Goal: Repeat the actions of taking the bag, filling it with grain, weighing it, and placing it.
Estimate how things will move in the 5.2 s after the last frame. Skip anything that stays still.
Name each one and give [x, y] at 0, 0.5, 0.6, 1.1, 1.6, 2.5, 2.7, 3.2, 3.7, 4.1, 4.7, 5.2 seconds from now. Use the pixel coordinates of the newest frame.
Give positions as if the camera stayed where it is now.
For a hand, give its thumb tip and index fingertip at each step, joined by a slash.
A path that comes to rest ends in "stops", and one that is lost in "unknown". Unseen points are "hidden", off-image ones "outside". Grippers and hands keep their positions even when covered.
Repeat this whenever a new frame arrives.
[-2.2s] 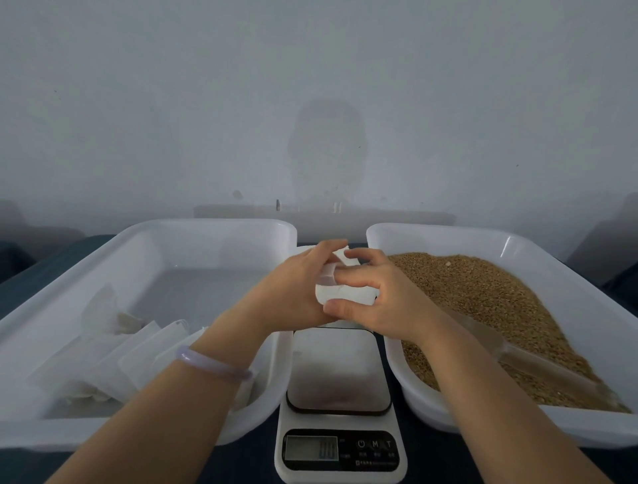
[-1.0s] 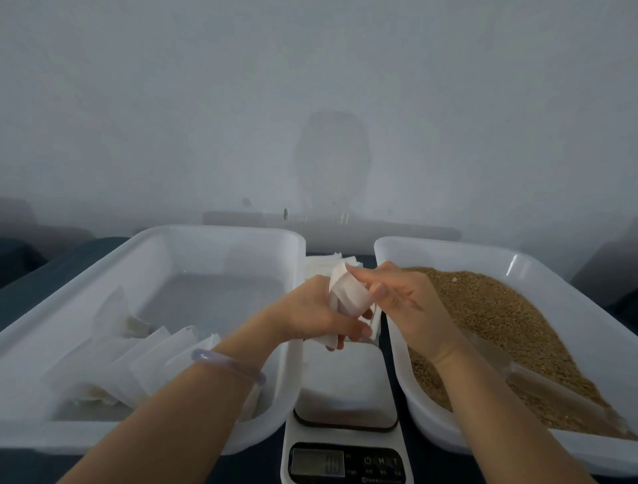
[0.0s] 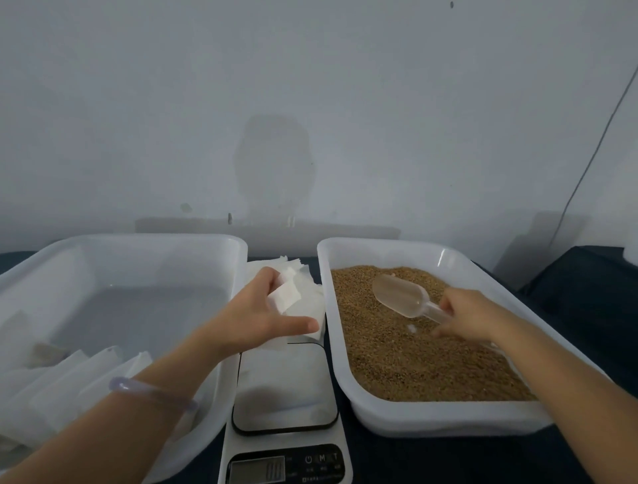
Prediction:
white drawstring filter bag: [284, 301] [286, 303] [287, 304] [290, 304] [281, 302] [378, 313] [378, 316] [386, 318] [397, 329] [395, 336] [395, 335] [388, 325]
clear plastic scoop: [419, 303] [391, 329] [400, 338] [416, 364] [416, 349] [438, 316] [459, 304] [465, 311] [470, 318] [453, 302] [446, 287] [443, 282]
left hand: [316, 324]/[292, 290] [317, 328]/[291, 292] [318, 329]/[291, 290] [312, 333]/[295, 291] [289, 298]/[295, 286] [380, 305]/[374, 313] [377, 305]/[364, 323] [390, 305]/[372, 319] [430, 350]/[401, 285] [431, 352]/[391, 306] [418, 328]/[379, 302] [412, 322]/[375, 299]
right hand: [432, 335]/[438, 319] [417, 355]/[410, 336] [427, 359]/[418, 341] [449, 372]/[435, 359] [447, 355]/[434, 343] [462, 326]/[453, 306] [492, 317]/[477, 296] [503, 302]/[486, 287] [499, 308]/[481, 293] [479, 286]/[457, 270] [475, 264]/[450, 244] [478, 267]/[453, 248]

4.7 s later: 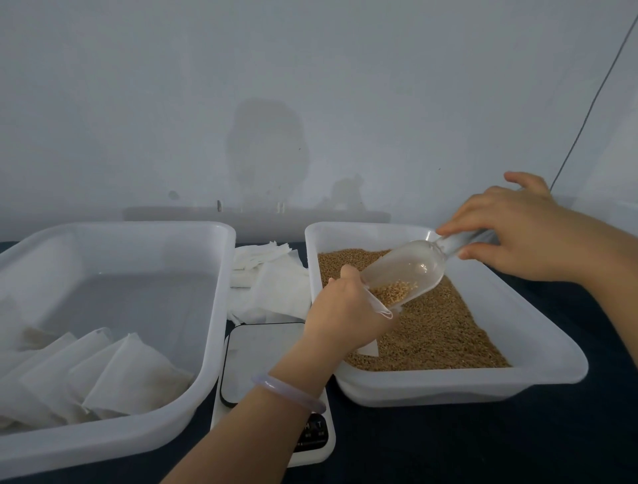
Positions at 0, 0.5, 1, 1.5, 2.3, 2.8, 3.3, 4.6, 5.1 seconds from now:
white drawstring filter bag: [377, 311] [371, 303] [362, 298] [363, 301] [370, 308] [365, 305] [363, 333] [276, 286] [272, 272]
clear plastic scoop: [424, 263] [421, 259] [418, 326] [434, 305] [418, 256] [435, 262] [397, 328] [410, 335] [410, 335]
left hand: [399, 305]/[362, 281] [394, 299]/[358, 278] [371, 285]/[348, 271] [380, 291]/[352, 271] [384, 298]/[351, 281] [369, 289]/[351, 281] [361, 281]/[361, 280] [290, 317]/[269, 308] [287, 311]/[287, 286]
right hand: [452, 240]/[428, 223] [454, 244]/[431, 226] [441, 331]/[432, 318] [462, 311]/[447, 296] [458, 243]/[439, 224] [462, 274]/[453, 253] [409, 347]/[407, 324] [280, 287]/[287, 298] [273, 292]/[278, 287]

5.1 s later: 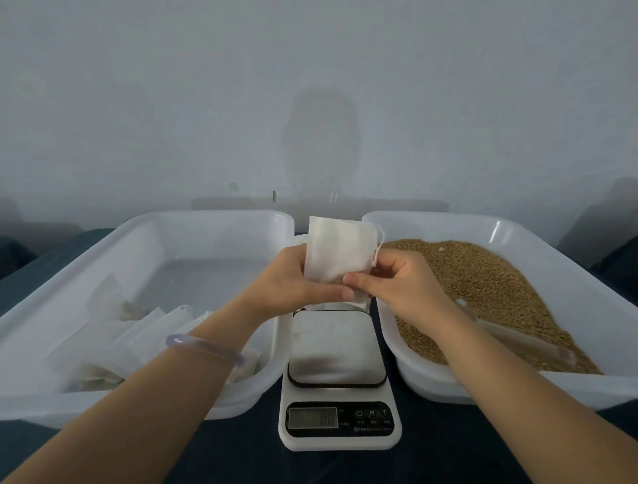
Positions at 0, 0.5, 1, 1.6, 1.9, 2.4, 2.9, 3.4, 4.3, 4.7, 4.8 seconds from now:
white drawstring filter bag: [339, 259] [348, 266] [340, 262] [376, 256] [422, 262] [427, 270] [429, 272] [427, 270] [403, 257] [384, 244] [388, 248]
clear plastic scoop: [488, 330] [461, 322] [459, 330] [505, 322] [547, 287] [555, 253] [540, 239] [533, 236] [509, 284] [484, 325] [491, 335]
left hand: [354, 298]/[354, 274] [357, 305]/[364, 281] [353, 307]/[357, 282] [394, 298]/[392, 261] [428, 287]/[420, 252] [429, 284]/[417, 253] [428, 282]/[418, 258] [430, 280]/[414, 260] [418, 259]/[409, 259] [372, 219]/[403, 234] [371, 215]/[402, 229]
right hand: [340, 279]/[344, 275] [492, 339]/[491, 329] [501, 353]/[493, 333] [544, 324]/[523, 306] [603, 293]/[575, 271] [612, 238]/[583, 225] [595, 210]/[570, 194] [591, 211]/[564, 193] [553, 304]/[533, 286] [482, 314]/[475, 290] [458, 273]/[436, 254]

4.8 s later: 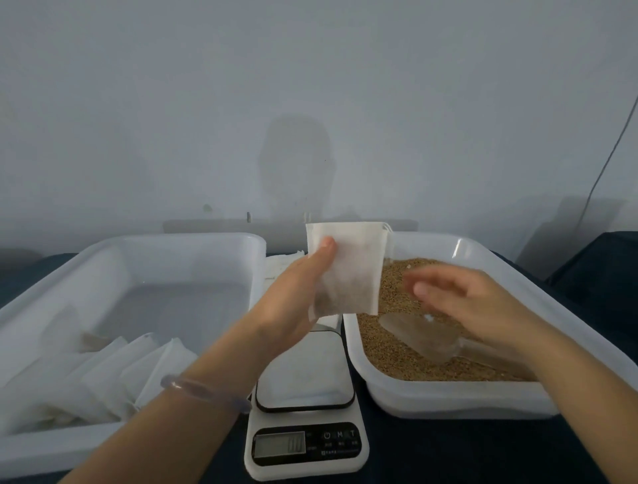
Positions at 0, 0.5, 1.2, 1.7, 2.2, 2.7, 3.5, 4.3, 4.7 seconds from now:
white drawstring filter bag: [349, 269] [307, 309] [306, 353] [303, 342] [302, 343] [302, 346] [303, 332] [303, 298] [307, 290]
left hand: [331, 239]/[362, 251] [305, 303]/[283, 316] [299, 345]/[298, 340] [295, 332]/[287, 340] [305, 337]/[306, 314] [308, 335]/[310, 317] [300, 330]/[304, 317] [323, 340]/[334, 305] [316, 330]/[321, 308]
right hand: [412, 292]/[395, 274] [306, 294]/[314, 300] [306, 342]/[310, 347] [293, 324]/[308, 337] [291, 342]/[299, 315] [296, 342]/[298, 319] [303, 325]/[304, 313] [310, 282]/[310, 272] [410, 294]/[407, 275]

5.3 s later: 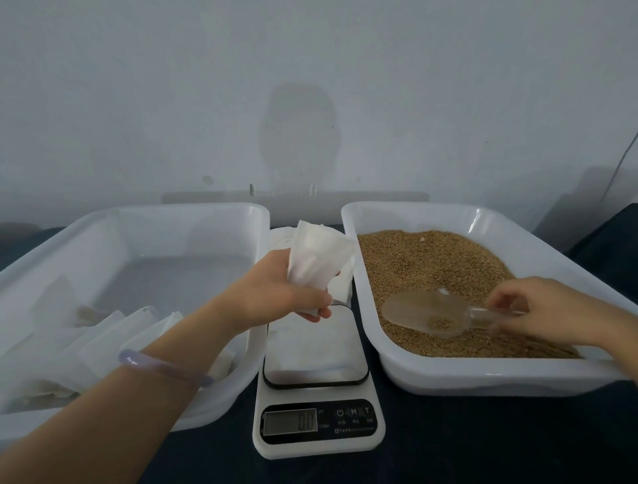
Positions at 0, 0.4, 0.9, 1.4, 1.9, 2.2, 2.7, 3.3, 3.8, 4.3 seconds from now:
white drawstring filter bag: [319, 259] [320, 259] [377, 241] [404, 257] [409, 263] [410, 263] [416, 266] [417, 268] [417, 269] [383, 249]
clear plastic scoop: [454, 316] [463, 333] [501, 304] [468, 330] [537, 300] [553, 251] [536, 234] [531, 229] [530, 235] [458, 316]
left hand: [328, 301]/[333, 279] [332, 302]/[332, 279] [378, 283]/[380, 257] [399, 277]/[397, 261] [399, 280]/[398, 259] [403, 280]/[405, 249] [404, 281]/[413, 238] [402, 283]/[409, 238] [403, 281]/[406, 240] [403, 273]/[392, 258]
right hand: [484, 335]/[481, 320] [500, 351]/[482, 322] [548, 307]/[520, 289] [499, 330]/[486, 316] [585, 300]/[561, 279] [602, 252]/[581, 234] [583, 221]/[559, 202] [579, 213]/[554, 194] [578, 227]/[559, 207] [489, 328]/[490, 317]

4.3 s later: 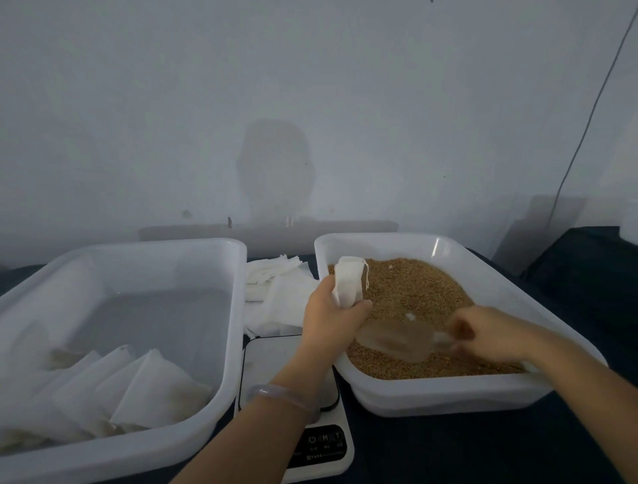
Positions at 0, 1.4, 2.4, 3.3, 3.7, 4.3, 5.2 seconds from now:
white drawstring filter bag: [349, 281] [290, 343] [293, 334] [292, 334] [288, 319] [175, 377] [158, 378]
clear plastic scoop: [417, 340] [426, 354] stops
left hand: [367, 303]/[357, 290] [282, 339]/[266, 344] [286, 335]/[281, 325] [278, 337]/[280, 328] [296, 326]/[277, 326] [149, 379]/[151, 369] [284, 331]/[280, 331]
right hand: [447, 349]/[447, 339] [283, 333]/[294, 336] [293, 343]/[287, 313] [292, 339]/[288, 325] [282, 305]/[286, 299] [292, 293]/[295, 298] [312, 270]/[308, 283]

